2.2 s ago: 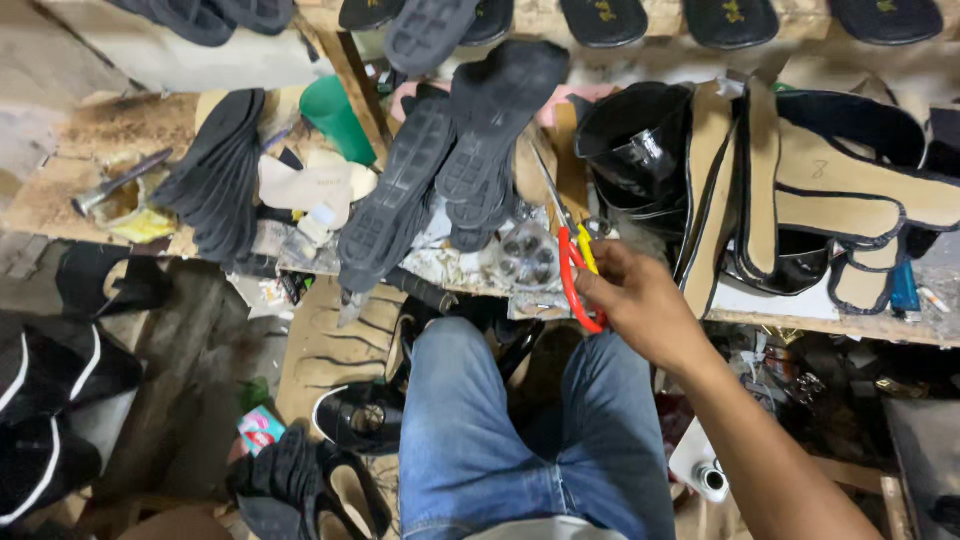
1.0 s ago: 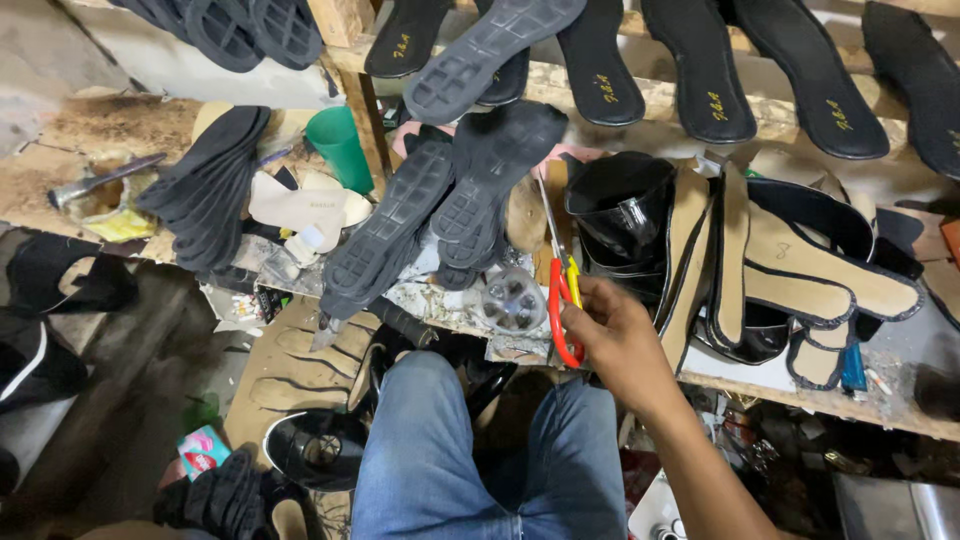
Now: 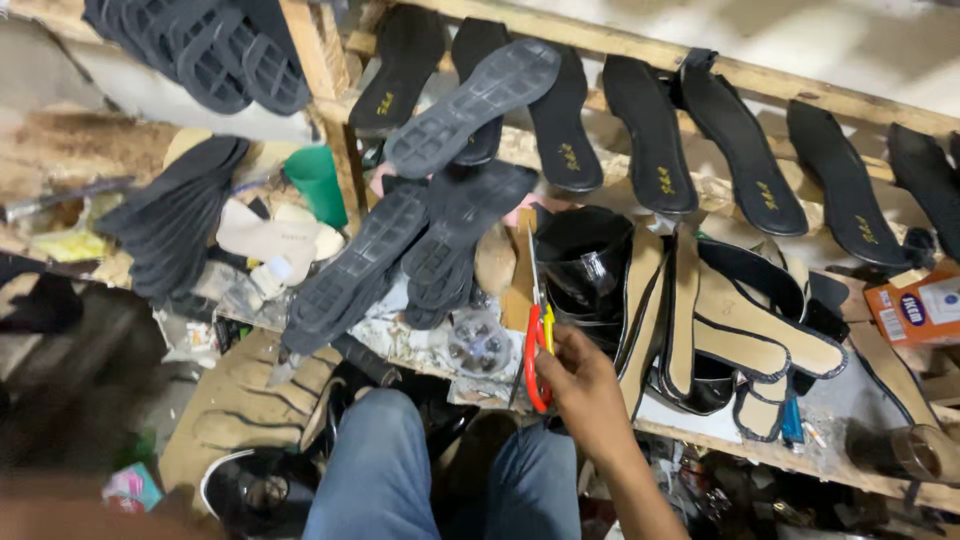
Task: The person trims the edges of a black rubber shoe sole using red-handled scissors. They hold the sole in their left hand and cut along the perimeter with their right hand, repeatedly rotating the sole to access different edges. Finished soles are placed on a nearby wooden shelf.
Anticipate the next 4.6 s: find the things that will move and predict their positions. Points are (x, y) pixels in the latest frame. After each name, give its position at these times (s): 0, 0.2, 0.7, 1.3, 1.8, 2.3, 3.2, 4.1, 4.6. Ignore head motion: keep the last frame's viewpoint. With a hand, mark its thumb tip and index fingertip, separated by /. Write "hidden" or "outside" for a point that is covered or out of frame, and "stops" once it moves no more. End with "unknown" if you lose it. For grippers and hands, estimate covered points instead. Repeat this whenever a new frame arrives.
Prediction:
red and yellow handled scissors: (537, 320) (536, 319) (534, 336) (516, 349) (543, 392) (529, 418) (545, 408) (550, 433) (556, 437)
black rubber shoe sole: (462, 222) (462, 222) (455, 240) (466, 346) (464, 350) (469, 364) (478, 378) (453, 383) (442, 383)
left hand: (143, 458)/(154, 388) (415, 270)/(407, 242) (425, 264)/(427, 248) (439, 331)/(436, 318) (461, 344)/(460, 312) (473, 346)/(475, 321) (491, 359)/(496, 310) (475, 378)/(502, 338) (468, 379)/(501, 337)
right hand: (540, 354)/(536, 335) (537, 354)/(530, 338) (537, 372)/(528, 358) (489, 396)/(501, 354) (522, 465)/(529, 385) (532, 457)/(522, 398) (530, 446)/(523, 413) (547, 486)/(517, 430) (555, 476)/(541, 444)

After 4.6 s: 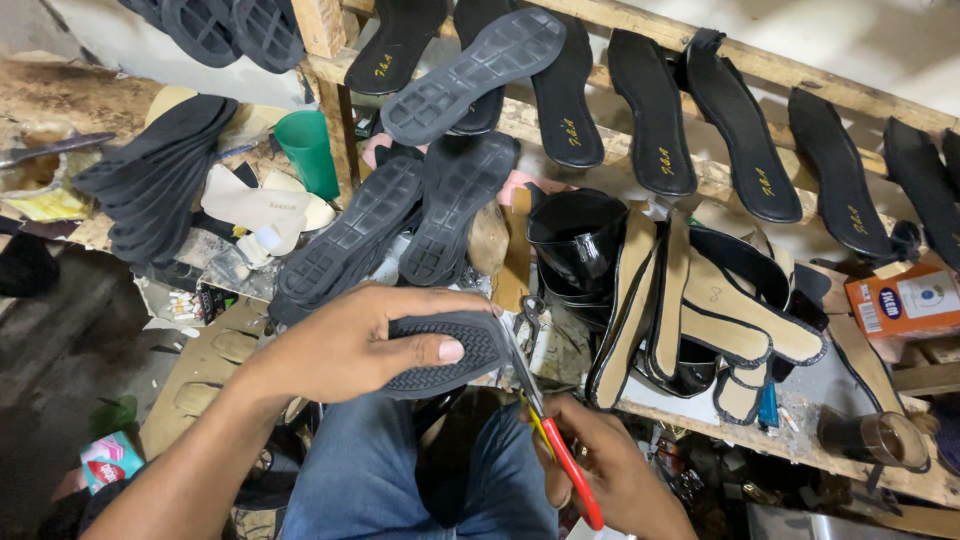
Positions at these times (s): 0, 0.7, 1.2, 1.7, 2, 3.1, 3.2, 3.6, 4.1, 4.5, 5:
red and yellow handled scissors: (542, 415) (519, 388) (526, 414) (523, 421) (524, 430) (532, 417) (530, 417) (537, 417) (520, 422) stops
black rubber shoe sole: (432, 357) (446, 273) (438, 286) (423, 267) (420, 248) (455, 266) (458, 275) (463, 278) (455, 283) (451, 285) (465, 285)
left hand: (458, 354)/(492, 314) (395, 341)/(391, 287) (464, 335)/(442, 261) (464, 331)/(428, 241) (460, 328)/(436, 242) (470, 351)/(469, 269) (472, 355)/(472, 269) (470, 374)/(479, 278) (461, 335)/(462, 259) (458, 334)/(459, 259) (457, 328)/(463, 268)
right hand: (539, 453)/(526, 422) (510, 432)/(494, 393) (558, 486)/(494, 403) (544, 486)/(480, 415) (532, 495)/(492, 432) (511, 464)/(509, 418) (504, 466)/(508, 417) (516, 451)/(516, 415) (515, 465)/(502, 430) (513, 464)/(498, 429) (508, 460)/(506, 433)

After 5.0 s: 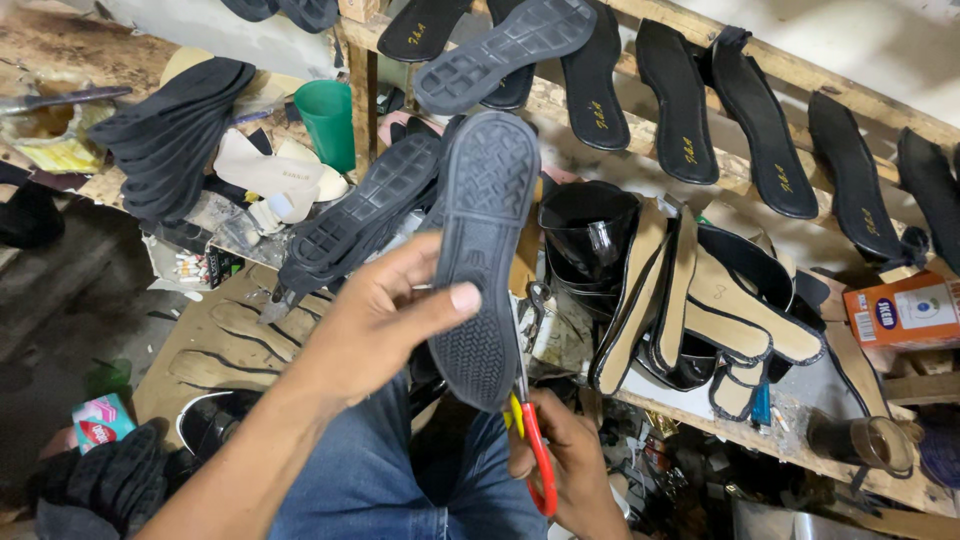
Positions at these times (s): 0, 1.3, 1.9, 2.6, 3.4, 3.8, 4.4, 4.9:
red and yellow handled scissors: (525, 402) (519, 395) (531, 403) (541, 404) (535, 407) (536, 407) (547, 379) (528, 405)
black rubber shoe sole: (482, 262) (470, 372) (489, 367) (481, 349) (476, 323) (470, 322) (438, 272) (467, 318)
left hand: (471, 305)/(480, 247) (477, 339)/(480, 295) (488, 361)/(496, 299) (473, 349)/(495, 295) (468, 322)/(498, 285) (458, 320)/(492, 287) (439, 234)/(423, 178) (474, 344)/(470, 279)
right hand: (508, 442)/(507, 416) (510, 444)/(502, 382) (518, 440)/(524, 359) (537, 448)/(517, 376) (526, 453)/(508, 402) (526, 449)/(517, 411) (535, 434)/(525, 396) (531, 468)/(500, 388)

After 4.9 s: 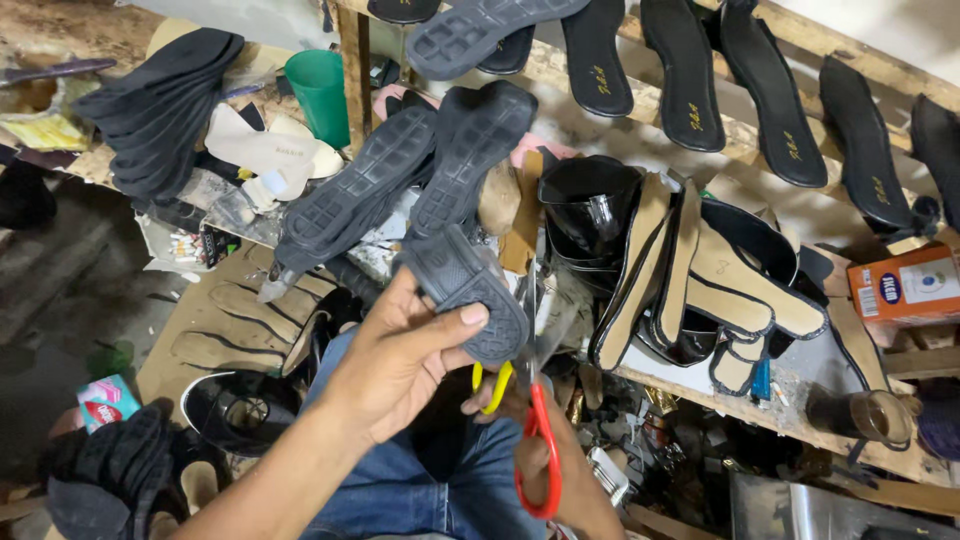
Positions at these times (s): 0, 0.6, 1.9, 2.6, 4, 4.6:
red and yellow handled scissors: (528, 381) (519, 404) (504, 400) (528, 382) (531, 350) (537, 351)
black rubber shoe sole: (465, 293) (430, 256) (442, 272) (470, 284) (471, 324) (454, 319)
left hand: (473, 319)/(468, 253) (473, 321)/(459, 234) (460, 299)/(470, 239) (493, 328)/(482, 248) (481, 361)/(494, 285) (440, 204)/(440, 147)
right hand: (531, 442)/(500, 364) (506, 444)/(486, 395) (499, 453)/(484, 404) (505, 423)/(494, 386) (519, 395)/(506, 367) (513, 402)/(498, 365)

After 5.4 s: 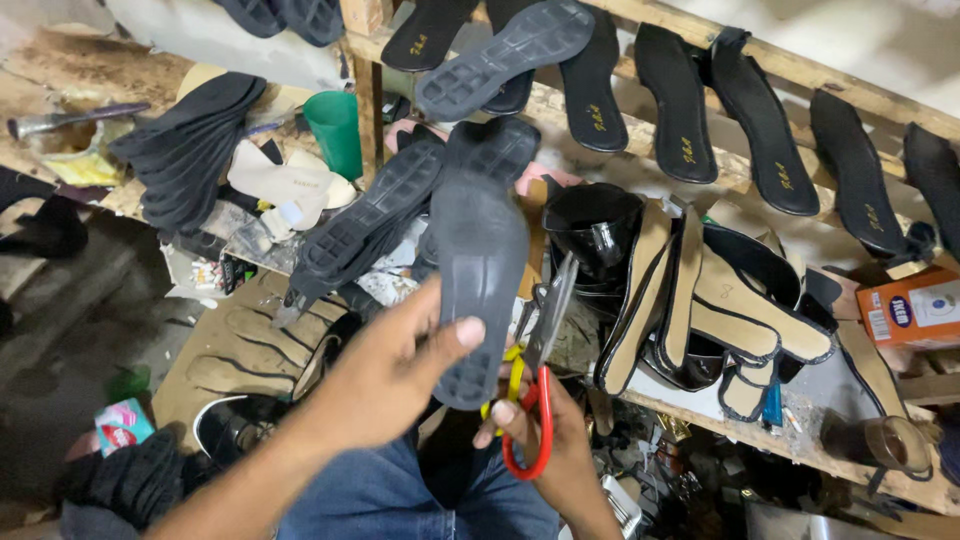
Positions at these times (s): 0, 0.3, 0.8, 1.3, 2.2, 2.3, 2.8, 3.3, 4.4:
red and yellow handled scissors: (535, 368) (527, 333) (534, 335) (521, 331) (548, 291) (533, 317) (518, 357) (520, 365) (537, 368)
black rubber shoe sole: (477, 285) (513, 88) (497, 33) (503, 52) stops
black rubber shoe sole: (486, 153) (486, 153) (486, 153) (486, 153) (492, 290) (490, 317) (445, 256) (460, 273) (458, 307)
left hand: (476, 329)/(495, 283) (504, 103)/(491, 20) (490, 104)/(492, 50) (467, 258)/(453, 204) (432, 255)/(486, 256) (435, 254)/(495, 255) (480, 264)/(477, 227) (492, 284)/(469, 199) (485, 322)/(508, 262)
right hand: (496, 403)/(498, 365) (503, 365)/(501, 347) (512, 364)/(510, 358) (504, 352)/(497, 350) (515, 342)/(512, 305) (519, 370)/(514, 331) (507, 418)/(499, 342) (511, 420)/(492, 367) (524, 420)/(504, 366)

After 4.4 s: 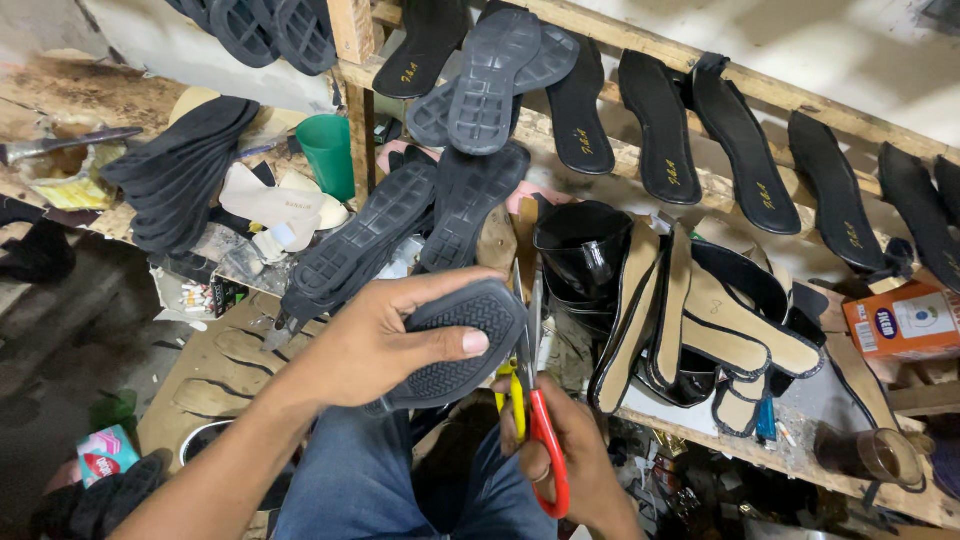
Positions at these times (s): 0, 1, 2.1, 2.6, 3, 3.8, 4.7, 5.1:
red and yellow handled scissors: (530, 388) (541, 383) (503, 392) (506, 401) stops
black rubber shoe sole: (447, 348) (438, 317) (405, 262) (393, 236) (397, 217) (437, 245) (444, 266) (454, 275)
left hand: (477, 344)/(499, 283) (472, 325)/(508, 274) (451, 310)/(415, 243) (453, 313)/(401, 215) (447, 307)/(410, 212) (455, 345)/(453, 256) (461, 331)/(460, 259) (464, 338)/(471, 261)
right hand: (518, 442)/(497, 387) (539, 440)/(518, 391) (525, 450)/(472, 383) (516, 453)/(470, 406) (504, 460)/(483, 427) (513, 452)/(488, 404) (500, 461)/(474, 425) (504, 456)/(488, 418)

